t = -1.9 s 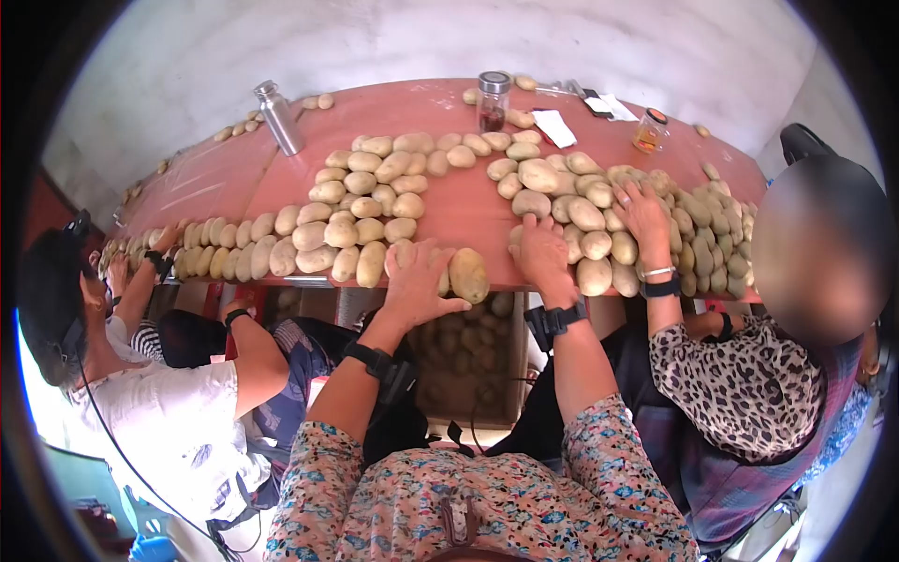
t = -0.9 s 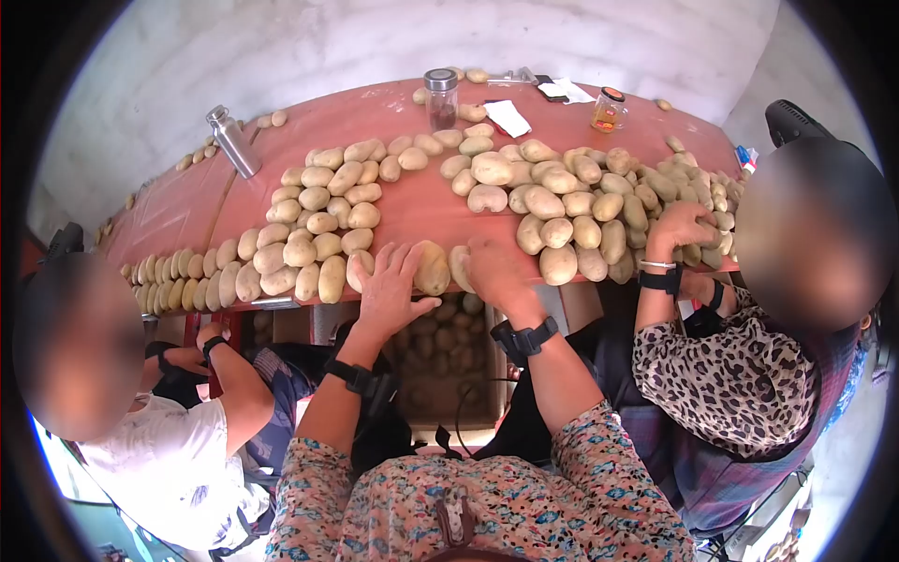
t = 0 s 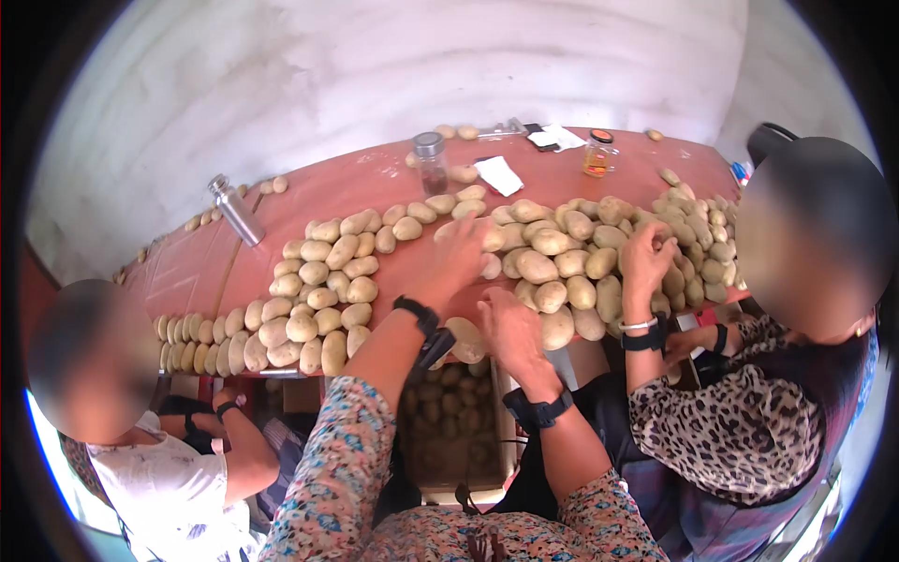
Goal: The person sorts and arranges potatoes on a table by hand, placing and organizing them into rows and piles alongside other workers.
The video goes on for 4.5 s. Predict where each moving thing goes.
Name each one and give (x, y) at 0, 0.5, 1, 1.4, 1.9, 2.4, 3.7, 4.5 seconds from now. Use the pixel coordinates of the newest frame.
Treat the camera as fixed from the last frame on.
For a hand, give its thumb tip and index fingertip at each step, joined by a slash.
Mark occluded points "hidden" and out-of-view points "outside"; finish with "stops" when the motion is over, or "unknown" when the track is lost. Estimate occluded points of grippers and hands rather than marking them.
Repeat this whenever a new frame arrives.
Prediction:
large pale oval potato: (485, 233) (423, 254) (392, 265) stops
small beige potato: (458, 251) (458, 251) (458, 251) (460, 244) (422, 256) (414, 245) hidden hidden
left hand: (486, 252)/(487, 214) (433, 267)/(424, 234) (398, 273)/(381, 253) (454, 270)/(470, 248) (415, 258)/(414, 241) (405, 247)/(411, 231) (437, 244)/(444, 228) (454, 259)/(469, 229)
right hand: (482, 302)/(488, 295) (467, 310)/(476, 306) (460, 319)/(471, 318) (469, 311)/(479, 306) (461, 320)/(470, 314) (469, 326)/(477, 320) (459, 335)/(471, 326) (460, 337)/(472, 327)

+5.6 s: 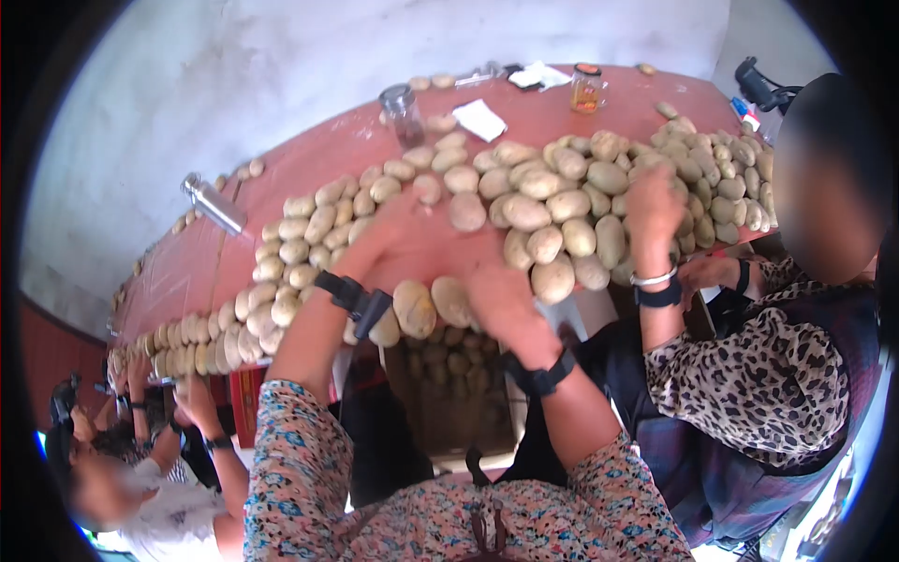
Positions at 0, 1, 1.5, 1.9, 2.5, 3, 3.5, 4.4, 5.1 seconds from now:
large yellow blemished potato: (414, 308) (411, 312) (405, 298) (480, 282) (484, 288) (499, 284) stops
oblong tan potato: (451, 301) (479, 241) stops
left hand: (426, 209)/(424, 193) (401, 329)/(393, 303) (389, 340)/(384, 314) (416, 374)/(419, 363) (433, 430)/(436, 419) (445, 453)/(452, 446) (448, 481)/(448, 475) (461, 472)/(462, 462) (450, 440)/(451, 430)
right hand: (477, 282)/(476, 272) (473, 255)/(480, 228) (411, 333)/(395, 298) (492, 302)/(469, 279) (492, 308)/(468, 284) (375, 440)/(372, 436) (451, 451)/(455, 439) (475, 454)/(477, 439) (463, 440)/(469, 431)

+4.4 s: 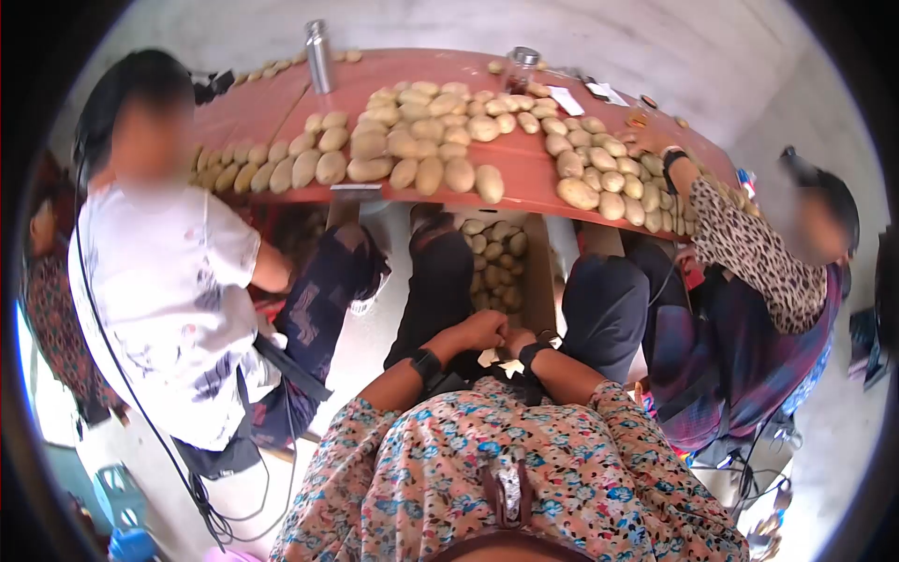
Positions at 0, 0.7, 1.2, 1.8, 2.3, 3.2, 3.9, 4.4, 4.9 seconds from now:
round yellowish potato: hidden hidden hidden hidden hidden hidden hidden (485, 279) (520, 226)
left hand: (501, 340)/(504, 330) (488, 318)/(488, 312) (497, 330)/(497, 321) (497, 331)/(497, 334) (486, 283)/(488, 281) (437, 243)/(422, 235) (434, 252)/(422, 242) (437, 254)/(424, 241) (438, 274)/(415, 251)
right hand: (496, 349)/(499, 338) (491, 330)/(494, 327) (507, 296)/(505, 298) (513, 285)/(512, 284) (509, 284)/(507, 286) (502, 302)/(503, 300) (496, 326)/(495, 325) (489, 271)/(476, 263) (517, 213)/(526, 210)

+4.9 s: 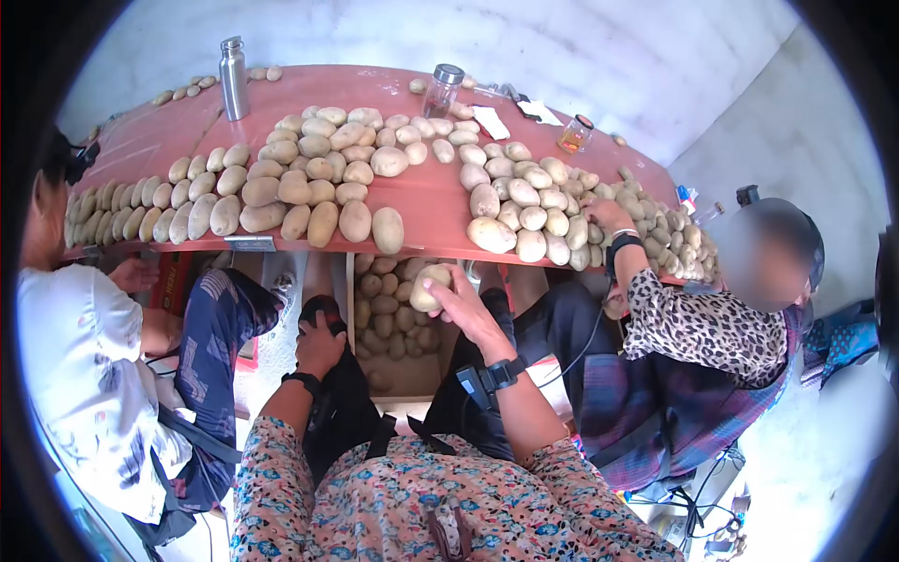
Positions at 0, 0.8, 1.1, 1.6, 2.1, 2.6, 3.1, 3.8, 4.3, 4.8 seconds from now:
round yellowish potato: (430, 288) (446, 223) (448, 224) stops
dusty pinkish oval potato: hidden hidden hidden hidden hidden hidden (407, 310) (421, 227) stops
right hand: (425, 280)/(436, 268) (432, 232)/(457, 210) (438, 241)/(457, 217) (422, 260)/(435, 244) (393, 315)/(407, 301) (380, 299)/(403, 292) (397, 300)/(412, 292) (419, 242)/(437, 209) (397, 248)/(403, 227) (353, 375)/(349, 362)

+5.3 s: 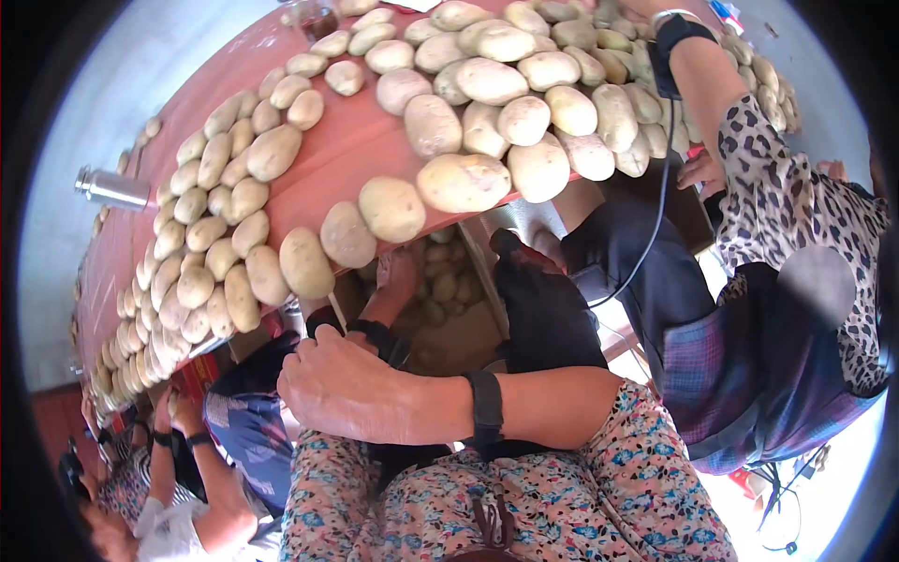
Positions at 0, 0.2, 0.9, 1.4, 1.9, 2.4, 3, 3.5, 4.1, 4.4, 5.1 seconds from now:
oval greenish-tan potato: hidden hidden hidden (416, 360) (261, 230) (240, 226) (281, 218) stops
slender greenish-tan potato: hidden hidden hidden (398, 340) (247, 216) (254, 217) (302, 190) (318, 186) (277, 187) (279, 193) (241, 200)
left hand: (410, 257)/(416, 229) (424, 239)/(430, 210) (421, 240)/(427, 202) (425, 381)/(421, 313) (272, 245)/(271, 188) (240, 229)/(219, 194) (237, 225)/(238, 208) (311, 186)/(315, 149) (280, 188)/(275, 161) (272, 186)/(257, 171) (443, 300)/(439, 285)
right hand: (305, 397)/(312, 386) (329, 382)/(337, 368) (339, 351)/(350, 346) (296, 254)/(292, 226) (328, 194)/(322, 180) (345, 184)/(345, 180) (338, 201)/(342, 197) (367, 171)/(366, 167) (370, 184)/(372, 184) (372, 187)/(387, 189) (358, 161)/(347, 180)

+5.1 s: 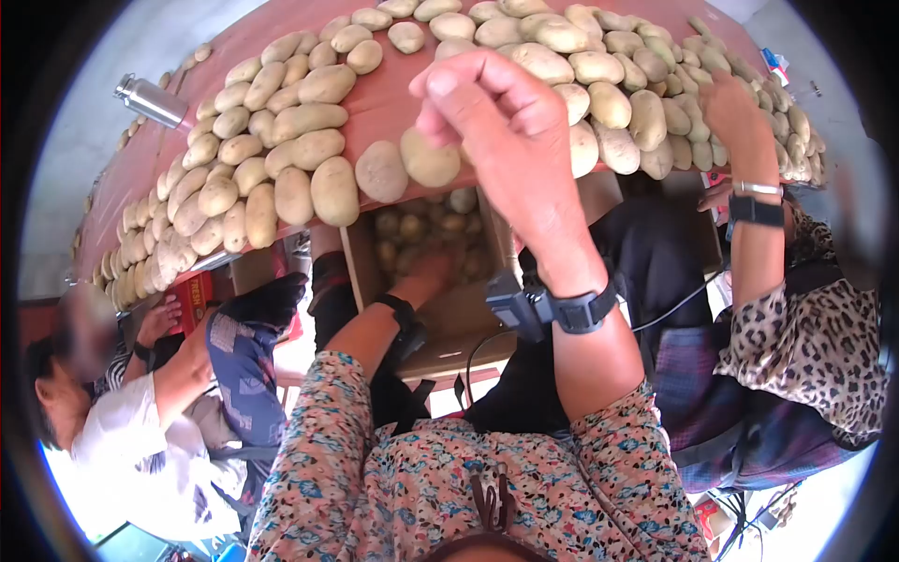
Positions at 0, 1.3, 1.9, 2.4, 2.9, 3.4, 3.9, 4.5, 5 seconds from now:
small tan oval potato: hidden (386, 141) (394, 61) (404, 50) (401, 95) (412, 61) (421, 59) (418, 52) (417, 51)
left hand: (452, 266)/(451, 252) (401, 165)/(387, 122) (397, 83)/(375, 57) (406, 55)/(391, 26) (429, 75)/(403, 44) (402, 38)/(395, 48) (415, 75)/(424, 37) (412, 70)/(418, 42) (400, 64)/(405, 37)
right hand: (434, 76)/(417, 92) (523, 45)/(500, 56) (489, 73)/(480, 78) (454, 89)/(458, 97) (463, 98)/(467, 105) (533, 56)/(508, 66) (516, 64)/(498, 73) (498, 73)/(480, 86) (511, 72)/(491, 83)

